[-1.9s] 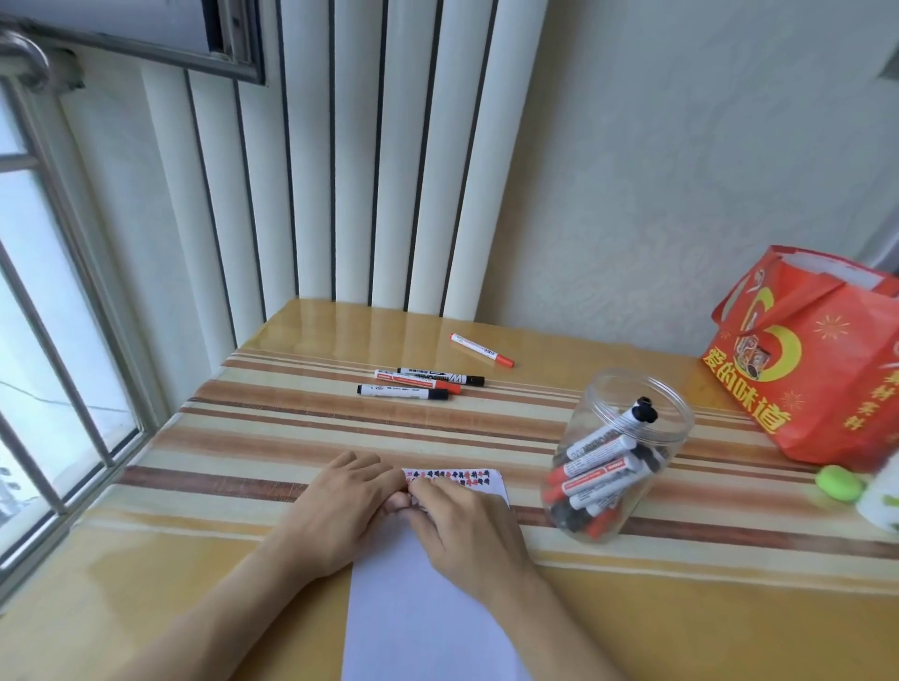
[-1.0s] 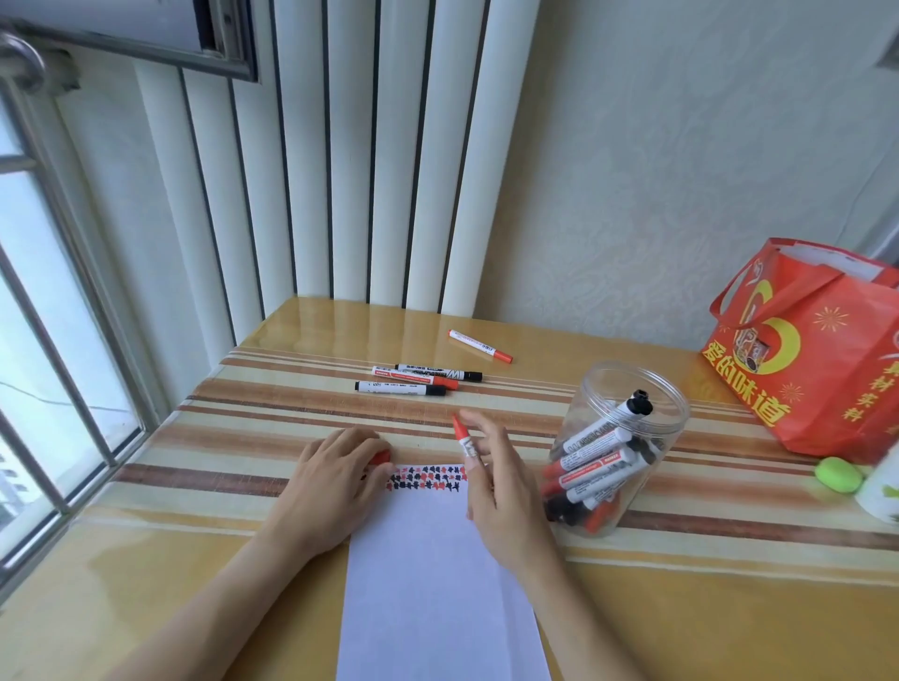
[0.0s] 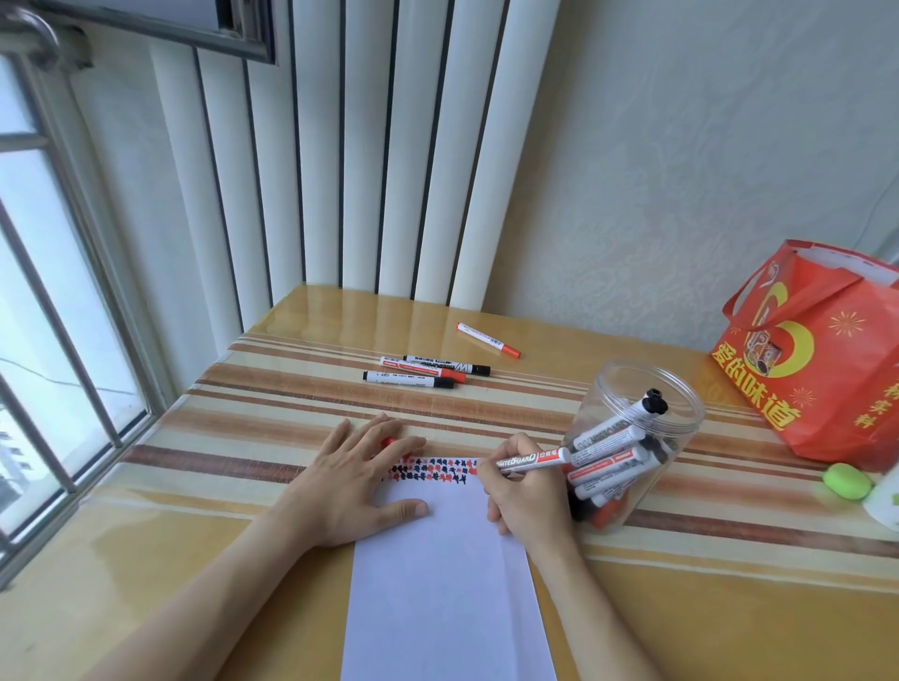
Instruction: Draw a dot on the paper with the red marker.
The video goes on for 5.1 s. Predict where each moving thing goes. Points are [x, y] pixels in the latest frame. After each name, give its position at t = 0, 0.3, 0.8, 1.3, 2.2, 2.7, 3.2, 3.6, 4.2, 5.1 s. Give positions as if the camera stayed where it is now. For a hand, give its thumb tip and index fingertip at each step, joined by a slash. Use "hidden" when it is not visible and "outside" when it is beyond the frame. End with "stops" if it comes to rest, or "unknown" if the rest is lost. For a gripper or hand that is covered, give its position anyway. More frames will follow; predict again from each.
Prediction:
red whiteboard marker: [524, 462] [525, 461] [525, 461] [525, 460] [513, 463] [466, 471] [452, 460] [449, 470] [453, 454] hidden
red marker cap: [389, 442] [387, 443] hidden hidden [389, 453] [401, 460] [401, 460] [407, 467] [406, 469] hidden
left hand: [426, 501]/[423, 436] [424, 501]/[422, 438] [425, 500]/[422, 441] [425, 501]/[422, 441] [384, 453]/[396, 446] [407, 465]/[414, 461] [402, 469]/[413, 457] [401, 470]/[410, 463] [416, 471]/[422, 461] [422, 483]/[436, 471]
right hand: [484, 464]/[497, 470] [484, 468]/[496, 473] [484, 466]/[493, 470] [485, 462]/[492, 469] [465, 456]/[477, 455] [430, 468]/[446, 468] [464, 450]/[468, 453] [449, 479]/[458, 473] [453, 448]/[462, 432] [632, 373]/[619, 388]

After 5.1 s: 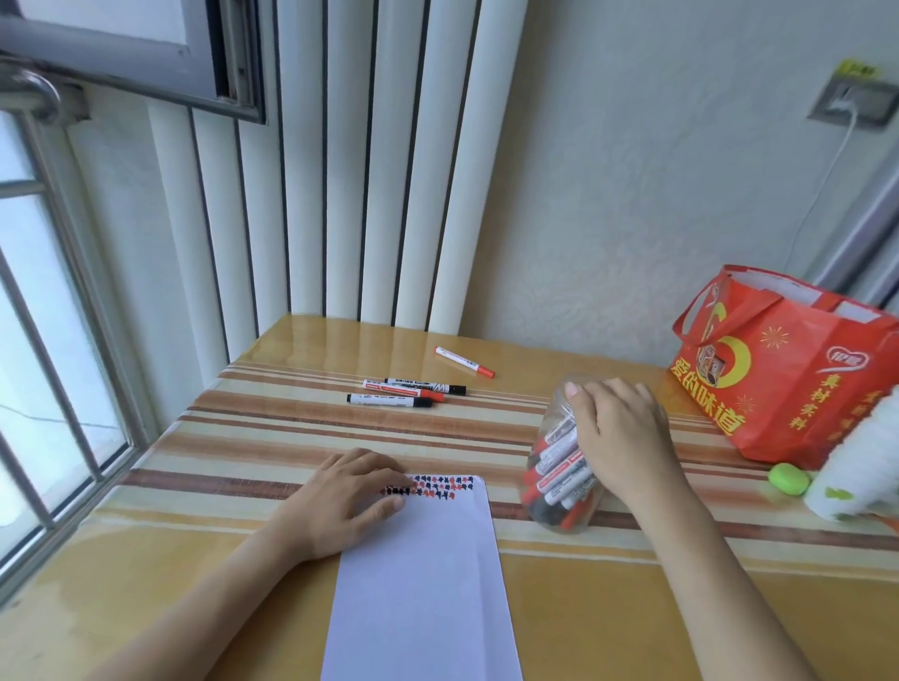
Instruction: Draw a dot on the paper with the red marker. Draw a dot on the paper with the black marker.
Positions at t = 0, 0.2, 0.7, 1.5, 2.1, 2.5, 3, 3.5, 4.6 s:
white marker with black ends: [389, 400] [389, 400] [381, 397] [420, 454] [389, 482] [435, 454] [477, 453] [492, 463] [499, 465]
black marker cap: [423, 402] [423, 402] hidden hidden hidden hidden [379, 479] [380, 476] [392, 499]
left hand: [402, 491]/[415, 482] [395, 475]/[408, 475] [403, 487]/[414, 482] [387, 461]/[388, 468] [387, 467]/[375, 487] [386, 464]/[379, 482] [406, 518]/[405, 480] [408, 523]/[401, 476] [406, 519]/[416, 460]
right hand: [580, 384]/[574, 399] [570, 372]/[584, 377] [435, 419]/[409, 396] [411, 459]/[413, 461] [378, 488]/[395, 492] [435, 456]/[429, 457] [474, 458]/[461, 427] [465, 456]/[463, 452] [467, 474]/[483, 482]

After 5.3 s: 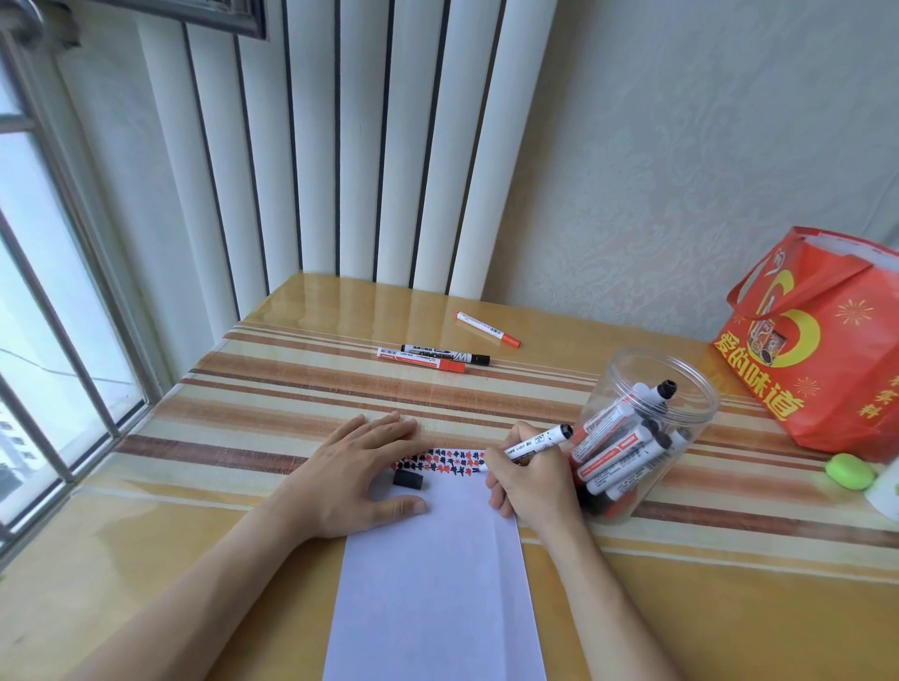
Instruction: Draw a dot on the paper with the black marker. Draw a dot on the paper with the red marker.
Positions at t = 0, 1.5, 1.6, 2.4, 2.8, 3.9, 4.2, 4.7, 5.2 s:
white marker with black ends: [531, 445] [477, 463] [458, 470] [439, 463] [434, 461] [616, 415] [671, 402] stops
black marker cap: [407, 479] [402, 455] [401, 460] [390, 456] [391, 455] hidden hidden hidden hidden
left hand: [424, 501]/[432, 436] [405, 459]/[410, 454] [405, 466]/[412, 459] [401, 464]/[405, 458] [408, 462]/[406, 453] [403, 451]/[417, 453] [390, 436]/[402, 436] stops
right hand: [492, 455]/[509, 465] [443, 457]/[440, 457] [429, 465]/[427, 462] [441, 474]/[450, 464] [442, 454]/[451, 458] [632, 337]/[635, 358] [486, 386]/[477, 377] [491, 326]/[496, 330] [511, 352]/[513, 343]

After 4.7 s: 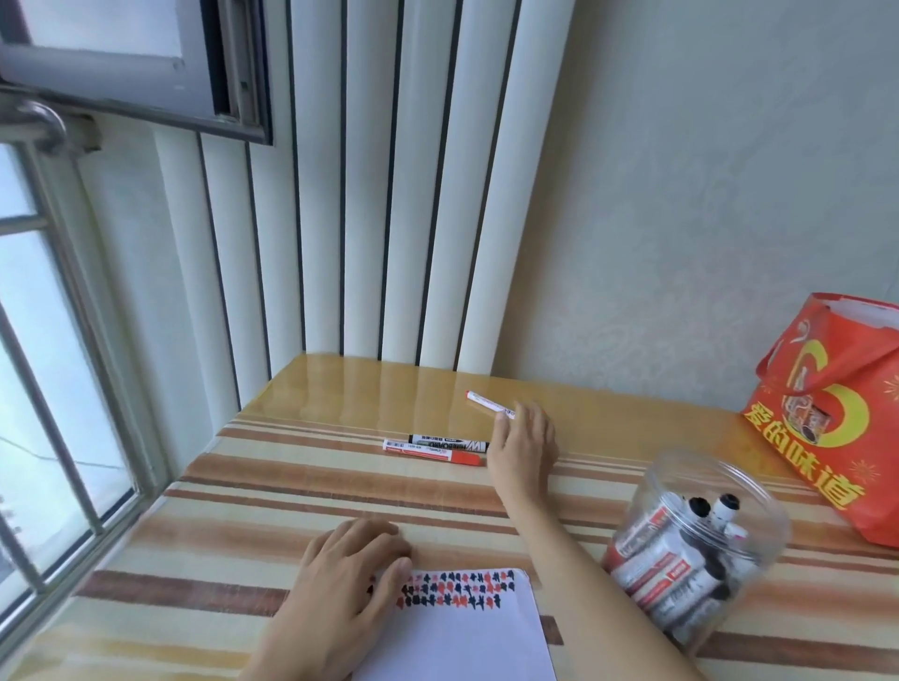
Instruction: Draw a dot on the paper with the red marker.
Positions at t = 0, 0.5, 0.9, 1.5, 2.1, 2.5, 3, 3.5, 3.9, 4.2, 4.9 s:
slim white marker with red ends: [490, 404] [508, 414] [446, 482] [455, 580] [430, 594] [422, 601] [482, 566] [559, 544] [562, 583] [570, 586] [565, 579]
slim red marker cap: [528, 433] [525, 430] [478, 519] [450, 547] [417, 581] [415, 589] [398, 559] stops
left hand: [401, 559]/[413, 556] [405, 559]/[413, 560] [403, 562]/[423, 555] [417, 582]/[416, 588] [413, 584]/[423, 596] [396, 586]/[413, 603] [394, 572]/[403, 569] [434, 620]/[445, 551] [435, 628]/[448, 555] [431, 627]/[445, 566] [432, 623]/[444, 565]
right hand: [505, 413]/[510, 413] [528, 437]/[529, 426] [481, 528]/[472, 497] [429, 590]/[453, 558] [425, 605]/[438, 610] [422, 605]/[437, 611] [492, 565]/[480, 551] [519, 547]/[516, 542] [513, 564]/[522, 570] [521, 579]/[538, 598] [517, 585]/[531, 601]

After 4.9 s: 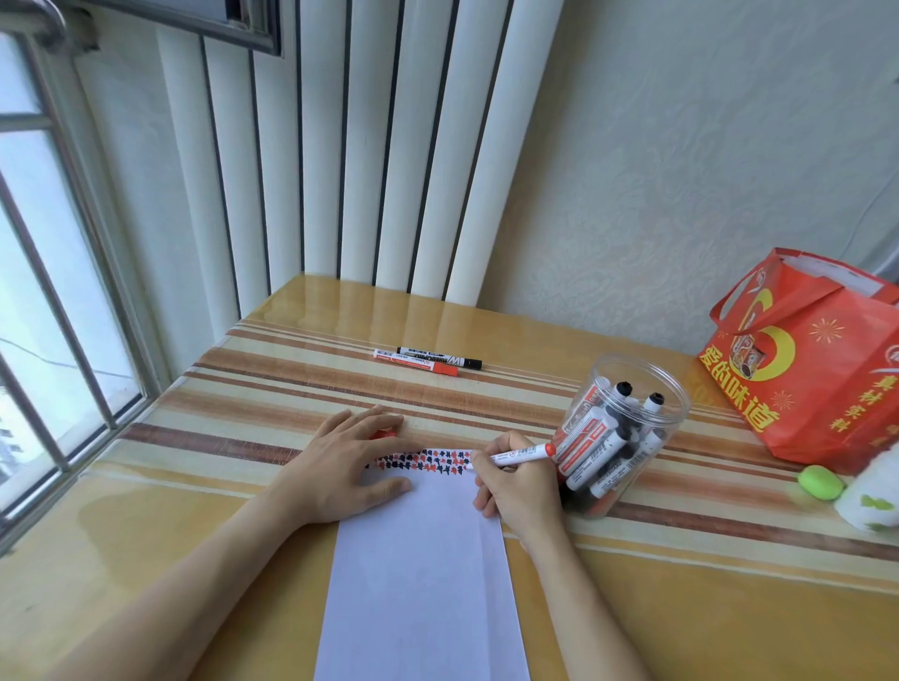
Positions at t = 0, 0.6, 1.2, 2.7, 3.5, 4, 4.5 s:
slim white marker with red ends: [517, 455] [519, 455] [518, 455] [434, 457] [418, 464] [518, 377] [629, 343]
slim red marker cap: [385, 434] hidden hidden [397, 446] [393, 459] [470, 385] [590, 361]
left hand: [408, 477]/[421, 441] [406, 469]/[421, 441] [404, 467]/[420, 437] [388, 448]/[401, 443] [392, 456]/[400, 454] [396, 436]/[412, 428] [398, 444]/[412, 448]
right hand: [478, 459]/[488, 470] [481, 460]/[490, 470] [481, 457]/[491, 468] [433, 469]/[431, 457] [426, 451]/[450, 487] [545, 361]/[546, 362] [671, 320]/[661, 319]

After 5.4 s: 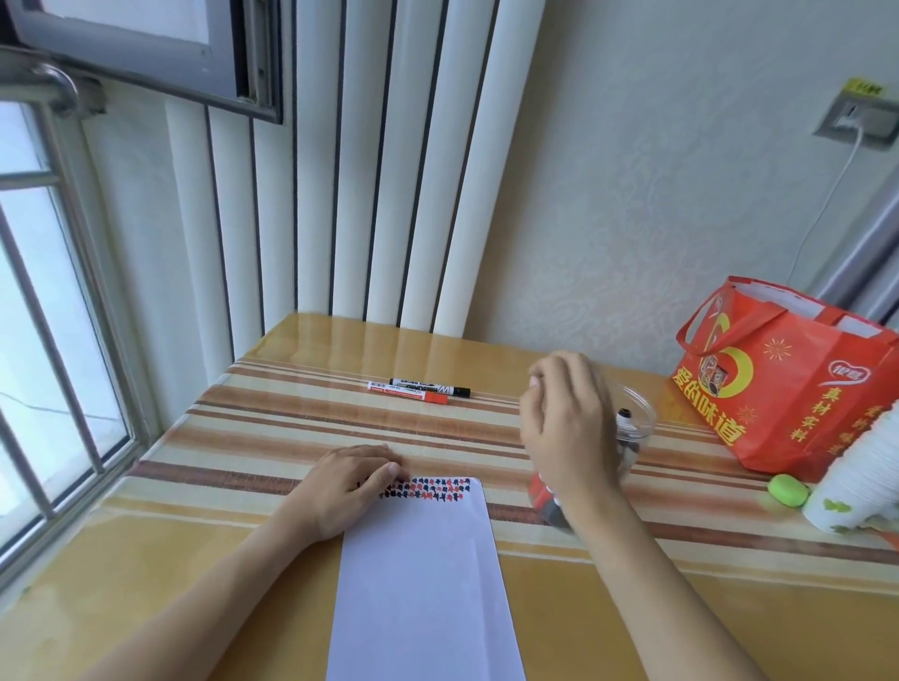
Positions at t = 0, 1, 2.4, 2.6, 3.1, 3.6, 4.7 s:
red whiteboard marker: [407, 392] [415, 422] [418, 455] [430, 451] [398, 477] [427, 457] [423, 487]
red marker cap: [435, 397] [443, 432] [372, 480] [385, 464] [393, 472] [378, 451] [373, 454]
black marker with bold lettering: [430, 386] [408, 410] [402, 436] stops
left hand: [393, 460]/[407, 473] [397, 464]/[407, 474] [398, 464]/[417, 434] [394, 465]/[395, 465] [392, 464]/[383, 479] [373, 453]/[373, 458] [371, 509]/[378, 469]
right hand: [543, 381]/[539, 383] [434, 434]/[426, 421] [392, 470]/[393, 466] [405, 461]/[406, 457] [396, 482]/[400, 473] [425, 459]/[428, 446] [382, 484]/[393, 489]

